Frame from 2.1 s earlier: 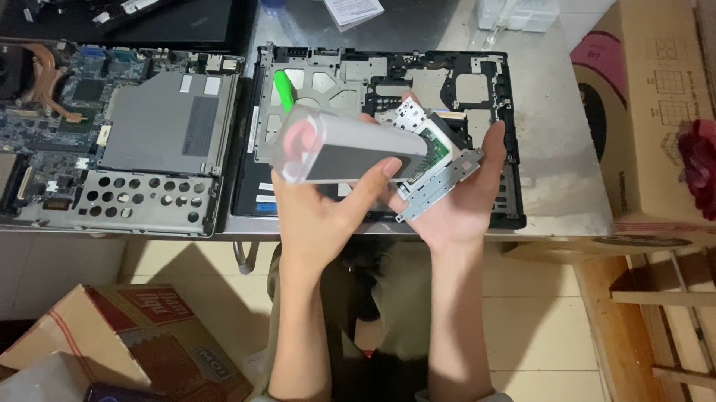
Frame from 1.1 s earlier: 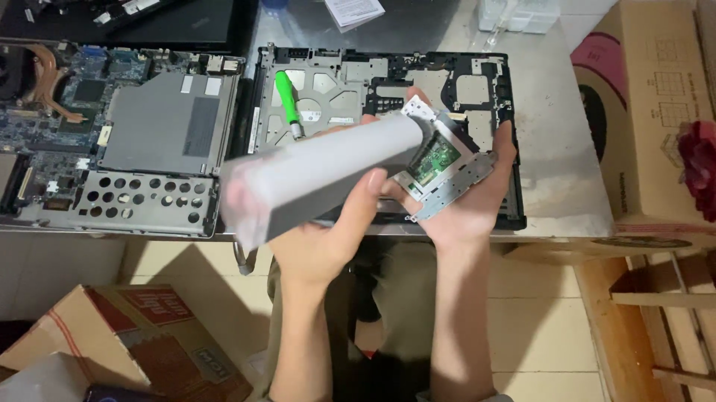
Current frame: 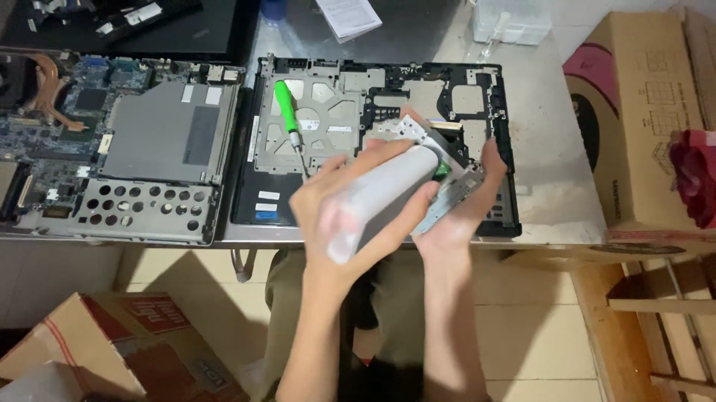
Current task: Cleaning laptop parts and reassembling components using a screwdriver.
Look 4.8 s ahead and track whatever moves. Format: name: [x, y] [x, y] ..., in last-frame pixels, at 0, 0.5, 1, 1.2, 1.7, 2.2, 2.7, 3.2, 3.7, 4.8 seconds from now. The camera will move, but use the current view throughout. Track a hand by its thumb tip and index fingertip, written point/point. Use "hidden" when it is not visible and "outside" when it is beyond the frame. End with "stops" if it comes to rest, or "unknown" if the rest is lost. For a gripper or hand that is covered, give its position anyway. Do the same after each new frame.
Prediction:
white and grey cleaning brush: [378, 195] [322, 208] [392, 193] [348, 169] [244, 167] [172, 190] [180, 215] [237, 198] [236, 198] [252, 169]
touchpad module with green circuit board and metal bracket: [444, 168] [437, 168] [448, 167] [435, 175] [493, 157] [387, 137] [418, 149] [474, 176] [399, 177] [376, 193]
left hand: [430, 191]/[412, 159] [338, 205]/[308, 171] [427, 207]/[416, 176] [382, 159]/[348, 137] [240, 146]/[233, 131] [111, 201]/[163, 167] [158, 177]/[177, 173] [259, 159]/[231, 156] [255, 162]/[225, 156] [232, 143]/[185, 108]
right hand: [494, 145]/[404, 114] [501, 139]/[411, 107] [519, 143]/[430, 107] [512, 137]/[407, 116] [509, 149]/[498, 134] [412, 132]/[419, 124] [446, 126]/[478, 125] [538, 146]/[505, 116] [379, 174]/[414, 125] [389, 173]/[409, 147]

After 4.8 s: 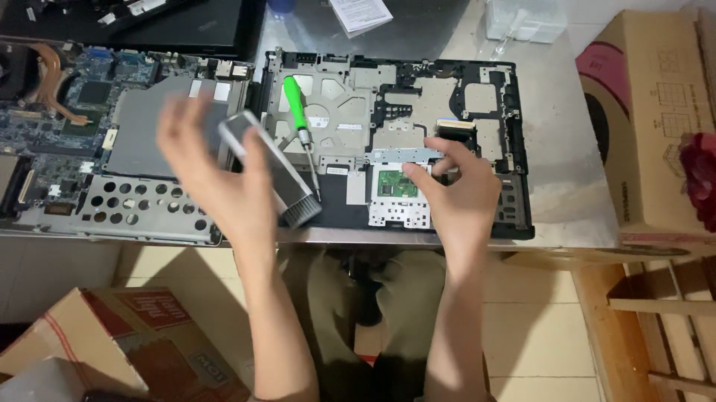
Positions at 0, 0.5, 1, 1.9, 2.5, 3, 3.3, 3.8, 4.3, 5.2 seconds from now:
green-handled screwdriver: [300, 118] [300, 118] [300, 118] [300, 118] [298, 103] [266, 89] [318, 130] [323, 133] [322, 133] [310, 137]
left hand: [252, 133]/[207, 95] [385, 233]/[379, 152] [395, 219]/[385, 156] [299, 156]/[288, 131] [317, 122]/[286, 126] [299, 62]/[325, 71] [330, 106]/[343, 119] [351, 113]/[355, 121] [349, 116]/[353, 119] [337, 115]/[343, 118]
right hand: [409, 167]/[431, 141] [420, 179]/[439, 143] [451, 177]/[451, 139] [576, 114]/[578, 100] [549, 106]/[556, 105] [484, 116]/[466, 118] [462, 132]/[445, 132] [463, 135]/[448, 130] [466, 138]/[453, 130] [481, 131]/[450, 112]

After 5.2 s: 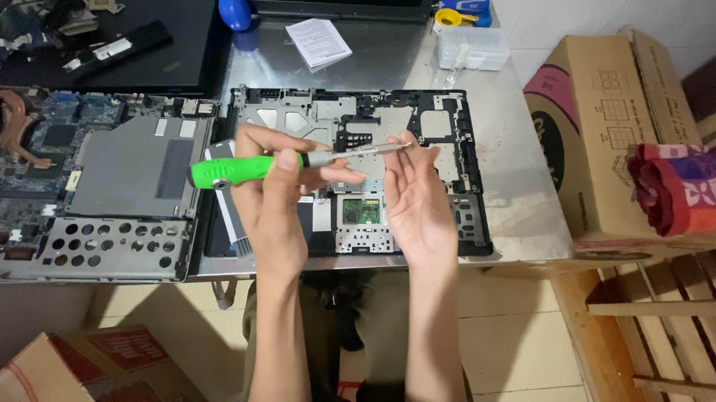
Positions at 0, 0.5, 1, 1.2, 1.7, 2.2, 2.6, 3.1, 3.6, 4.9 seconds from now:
green-handled screwdriver: [266, 168] [229, 148] [235, 141] [237, 142] [244, 140] [250, 142] [262, 137] [300, 101] [313, 112] [280, 112]
left hand: [289, 147]/[297, 148] [249, 130]/[258, 139] [256, 127]/[260, 144] [257, 124]/[262, 142] [264, 124]/[269, 143] [271, 127]/[272, 145] [286, 127]/[284, 137] [322, 104]/[306, 112] [329, 95]/[301, 84] [297, 92]/[277, 81]
right hand: [434, 150]/[406, 134] [356, 204]/[356, 178] [350, 212]/[337, 188] [351, 210]/[338, 189] [351, 209]/[337, 188] [350, 209]/[338, 188] [351, 208]/[340, 189] [330, 160]/[320, 141] [320, 176]/[317, 163] [331, 170]/[321, 165]

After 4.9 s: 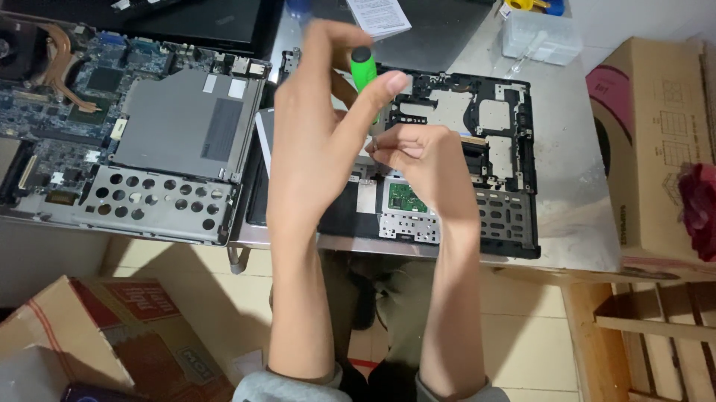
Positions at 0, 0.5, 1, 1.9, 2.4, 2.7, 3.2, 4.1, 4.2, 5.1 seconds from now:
green-handled screwdriver: [366, 89] [377, 82] [383, 84] [385, 81] [387, 79] [390, 109] [393, 106] [399, 81] [405, 77] [402, 95]
left hand: [396, 69]/[371, 53] [398, 76]/[398, 24] [410, 76]/[401, 41] [417, 84]/[422, 61] [417, 75]/[425, 43] [409, 74]/[417, 40] [400, 71]/[409, 45] [411, 83]/[422, 52] [406, 85]/[426, 55] [428, 94]/[397, 76]
right hand: [382, 155]/[373, 149] [386, 151]/[375, 140] [377, 134]/[376, 113] [385, 120]/[396, 85] [390, 111]/[383, 82] [389, 117]/[376, 104] [397, 118]/[382, 101] [382, 126]/[394, 107] [384, 123]/[399, 106] [398, 132]/[408, 114]

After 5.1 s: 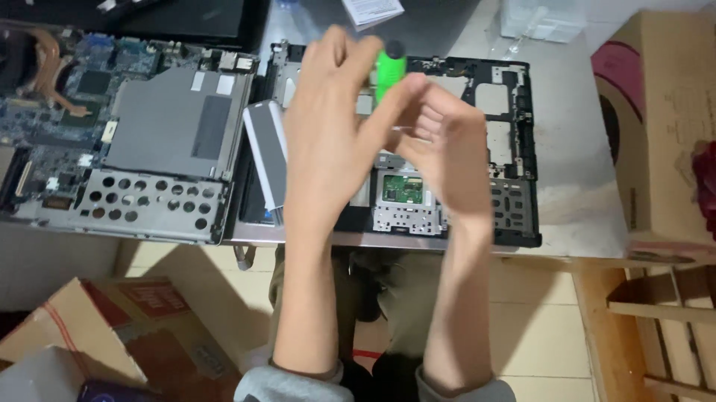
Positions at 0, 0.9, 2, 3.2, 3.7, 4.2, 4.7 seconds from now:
green-handled screwdriver: [389, 80] [406, 82] [449, 77] [387, 78] [398, 100] [403, 100] [406, 105]
left hand: [417, 78]/[383, 60] [416, 56]/[404, 73] [432, 64]/[433, 56] [371, 61]/[377, 62] [408, 80]/[395, 93] [414, 78]/[398, 90] [421, 84]/[401, 82]
right hand: [392, 121]/[402, 102] [581, 133]/[595, 116] [584, 102]/[573, 94] [585, 115]/[556, 106] [463, 167]/[474, 148] [448, 170]/[456, 168] [446, 173]/[454, 173]

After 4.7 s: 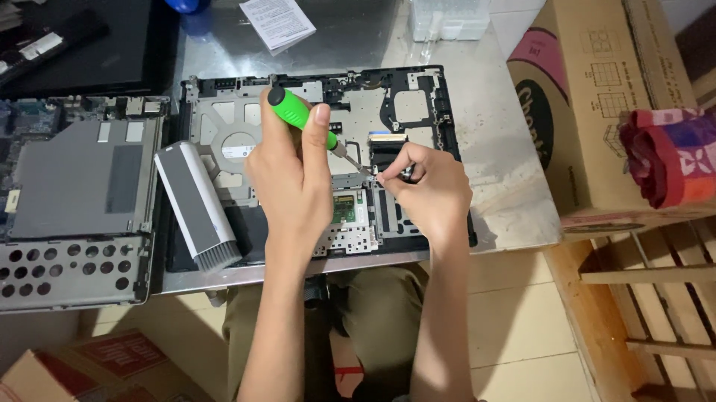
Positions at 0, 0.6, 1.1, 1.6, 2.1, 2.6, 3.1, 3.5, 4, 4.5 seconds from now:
green-handled screwdriver: [312, 126] [319, 124] [331, 115] [369, 85] [373, 114] [370, 111] [384, 97] [353, 103] [377, 118] [363, 118]
left hand: [318, 105]/[304, 104] [332, 108]/[313, 110] [344, 101]/[319, 76] [403, 72]/[359, 47] [394, 83]/[398, 57] [373, 72]/[386, 54] [408, 91]/[401, 51] [392, 79]/[406, 47] [393, 84]/[397, 55] [382, 82]/[389, 52]
right hand: [385, 179]/[392, 178] [383, 176]/[396, 178] [394, 162]/[388, 152] [379, 153]/[371, 142] [377, 160]/[377, 157] [368, 139]/[367, 130] [377, 132]/[369, 109] [379, 134]/[372, 110] [389, 125]/[380, 97] [380, 132]/[371, 109]

